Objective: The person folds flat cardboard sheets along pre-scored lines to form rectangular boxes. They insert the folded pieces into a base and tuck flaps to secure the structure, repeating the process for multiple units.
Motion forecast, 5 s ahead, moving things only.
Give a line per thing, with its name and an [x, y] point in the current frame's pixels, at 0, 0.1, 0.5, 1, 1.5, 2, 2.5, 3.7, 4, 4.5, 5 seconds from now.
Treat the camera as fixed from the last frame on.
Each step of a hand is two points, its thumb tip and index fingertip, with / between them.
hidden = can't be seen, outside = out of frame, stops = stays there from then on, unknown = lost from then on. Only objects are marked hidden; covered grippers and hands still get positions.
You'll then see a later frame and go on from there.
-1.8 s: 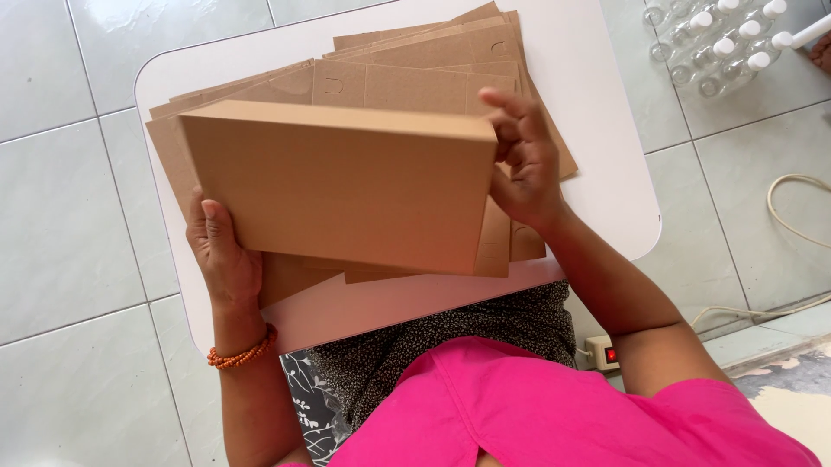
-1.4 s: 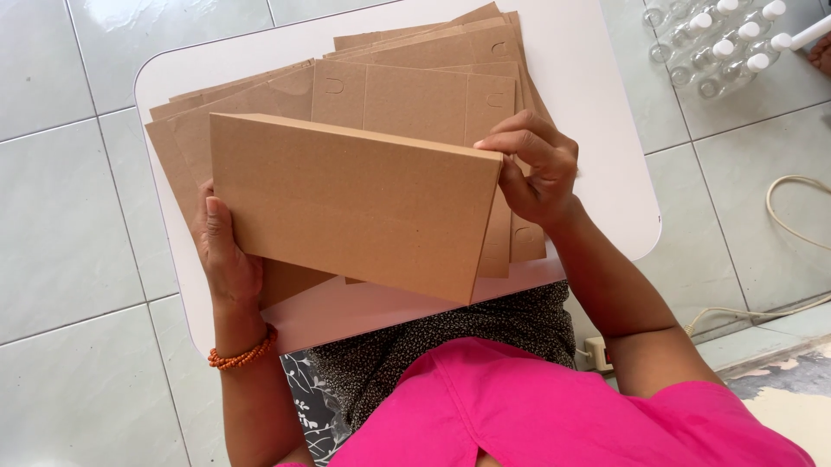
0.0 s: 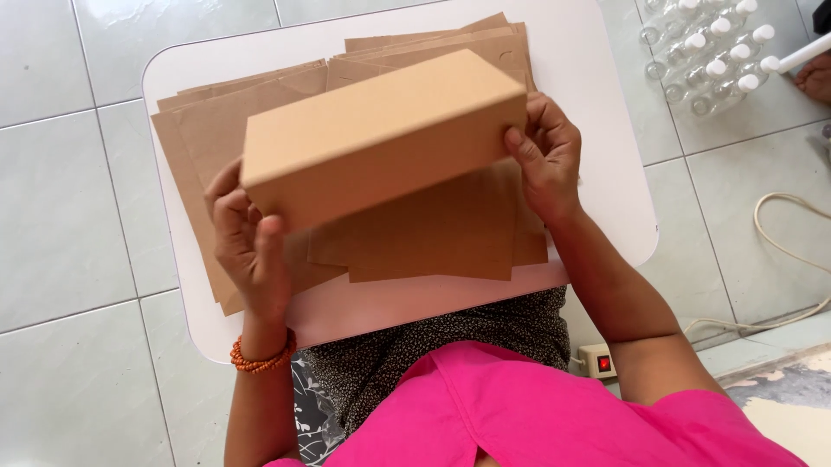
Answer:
folded brown cardboard box sleeve: [383, 140] [390, 135] [400, 148] [400, 151] [387, 110] [411, 163] [402, 160] [410, 166] [411, 165] [415, 164] [408, 169]
left hand: [269, 222]/[267, 192] [299, 209]/[282, 208] [334, 236]/[309, 232] [319, 212]/[279, 160] [314, 226]/[255, 196] [294, 261]/[275, 224] [283, 240]/[256, 158] [312, 199]/[270, 146] [334, 198]/[276, 140] [355, 191]/[318, 130] [526, 176]/[495, 99]
right hand: [514, 130]/[515, 130] [510, 126]/[517, 141] [526, 123]/[542, 151] [521, 109]/[512, 84] [544, 138]/[549, 96] [576, 123]/[553, 132] [545, 157]/[526, 66] [512, 132]/[516, 64] [501, 142]/[510, 67] [505, 139]/[510, 68] [528, 124]/[509, 69]

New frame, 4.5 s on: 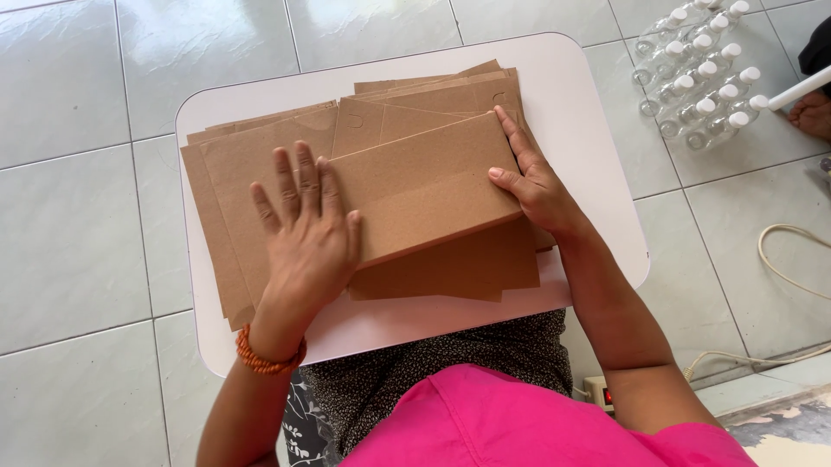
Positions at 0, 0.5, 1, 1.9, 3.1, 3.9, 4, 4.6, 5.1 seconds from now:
folded brown cardboard box sleeve: [412, 192] [405, 196] [402, 195] [408, 196] [404, 198] [403, 199] [402, 198] [398, 205] [405, 202]
left hand: [357, 216]/[325, 161] [516, 203]/[485, 134] [452, 260]/[443, 186] [370, 156]/[367, 160] [352, 279]/[347, 254] [445, 230]/[450, 240] [478, 222]/[477, 239] [450, 232]/[462, 233] [324, 295]/[293, 277]
right hand: [494, 169]/[497, 107] [512, 155]/[496, 108] [497, 161]/[491, 108] [493, 161]/[488, 110] [492, 163]/[489, 114] [494, 160]/[489, 114] [494, 156]/[490, 115] [481, 172]/[485, 116] [508, 154]/[494, 112]

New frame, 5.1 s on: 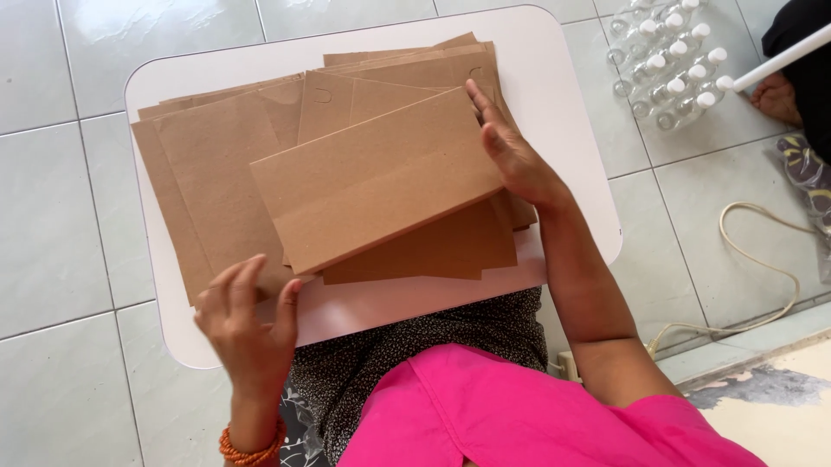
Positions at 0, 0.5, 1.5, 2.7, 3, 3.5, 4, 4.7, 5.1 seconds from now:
folded brown cardboard box sleeve: [379, 179] [384, 178] [403, 147] [400, 160] [393, 185] [403, 181] [411, 186] [411, 183] [403, 182]
left hand: [295, 279]/[262, 260] [285, 263]/[279, 271] [318, 197]/[317, 173] [477, 191]/[477, 202] [537, 175]/[534, 193] [284, 200]/[269, 176] [324, 158]/[322, 156] [463, 94]/[449, 109] [460, 77]/[461, 90]
right hand: [484, 127]/[469, 84] [503, 205]/[505, 99] [504, 61]/[472, 57] [479, 85]/[474, 98] [465, 92]/[452, 106] [465, 98]/[452, 105] [465, 97]/[452, 107] [489, 80]/[451, 102] [504, 72]/[452, 73]

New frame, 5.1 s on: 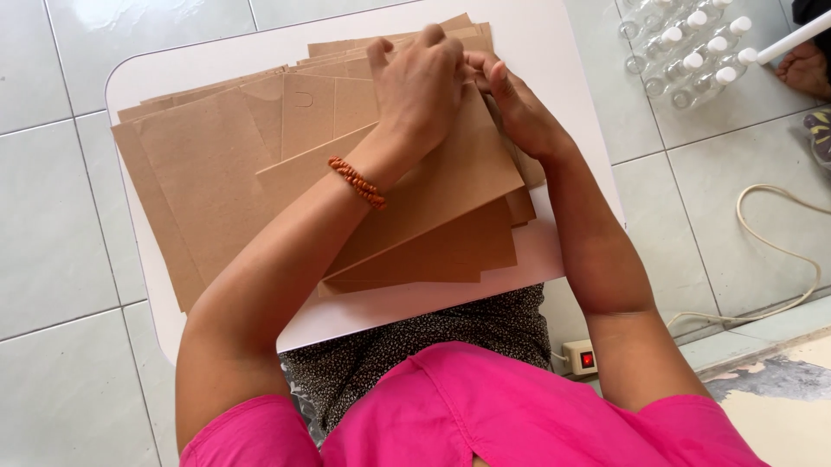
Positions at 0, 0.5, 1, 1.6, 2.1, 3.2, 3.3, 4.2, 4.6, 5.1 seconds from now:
folded brown cardboard box sleeve: [396, 182] [388, 188] [389, 149] [381, 161] [476, 122] [546, 111] [544, 110] [541, 129] stops
left hand: [454, 67]/[456, 81] [228, 220]/[230, 219] [269, 253]/[270, 225] [290, 241]/[271, 216] [355, 207]/[312, 153] [386, 157]/[377, 135] [386, 153]/[377, 133] [379, 159]/[369, 138] [374, 163]/[362, 140] [380, 158]/[374, 138]
right hand: [497, 64]/[444, 63] [494, 75]/[480, 102] [513, 157]/[517, 143] [514, 157]/[512, 148] [633, 177]/[659, 121] [571, 152]/[585, 165] [569, 153]/[584, 166] [583, 174]/[584, 171] [582, 173]/[585, 172] [564, 187]/[568, 187]

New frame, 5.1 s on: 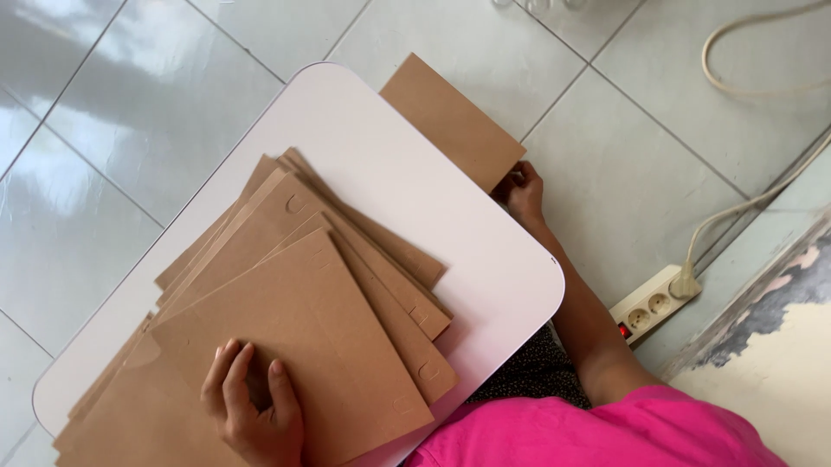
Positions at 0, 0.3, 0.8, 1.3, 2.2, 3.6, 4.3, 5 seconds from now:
folded brown cardboard box sleeve: [448, 126] [496, 126] hidden hidden hidden hidden hidden hidden
flat scored cardboard sheet with flaps: [299, 357] [299, 357] [299, 357] [299, 357] [203, 407] [285, 306] [275, 312] [278, 315]
left hand: [267, 361]/[248, 350] [275, 349]/[252, 334] [260, 341]/[239, 331] [198, 401]/[175, 399] outside [337, 386]/[299, 351] [321, 414]/[260, 394] [330, 409]/[253, 388]
right hand: [499, 175]/[504, 172] [561, 195]/[576, 184] [437, 257]/[430, 238] [362, 302]/[365, 275] [308, 340]/[302, 301] [349, 379]/[310, 324] [352, 365]/[315, 317] [377, 351]/[349, 305]

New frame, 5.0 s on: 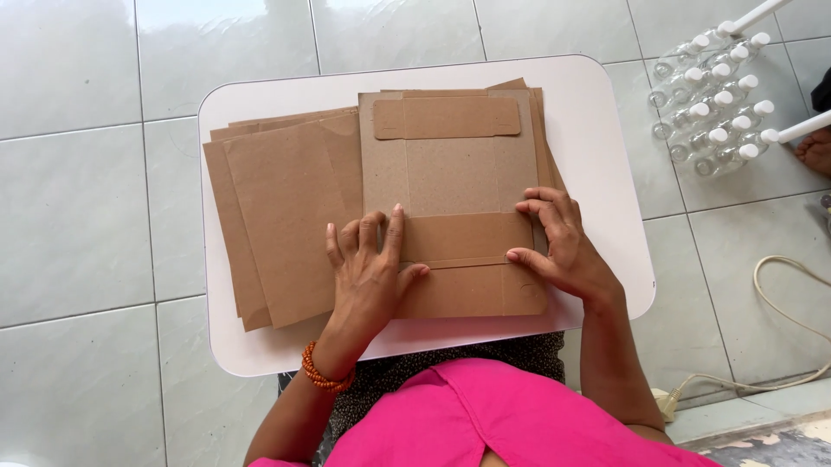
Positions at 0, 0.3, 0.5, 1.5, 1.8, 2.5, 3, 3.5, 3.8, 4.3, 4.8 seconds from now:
flat scored cardboard sheet with flaps: [451, 179] [448, 177] [448, 177] [416, 166] [411, 151] [407, 148] [415, 147] [418, 144] [423, 145] [424, 145] [445, 127]
left hand: [425, 274]/[399, 210] [423, 272]/[401, 212] [422, 269]/[403, 215] [442, 239]/[427, 197] [442, 218]/[446, 214] [454, 227]/[455, 225] [449, 219]/[453, 216] [446, 216]/[453, 214] [446, 216]/[455, 213] [450, 218]/[456, 213] [394, 205]/[410, 167]
right hand: [506, 254]/[517, 208] [506, 251]/[517, 211] [505, 250]/[521, 213] [507, 194]/[501, 166] [511, 201]/[497, 171] [512, 186]/[512, 168] [489, 208]/[483, 203] [482, 211]/[487, 214] [485, 209]/[483, 216] [478, 226]/[479, 221] [460, 204]/[466, 204]

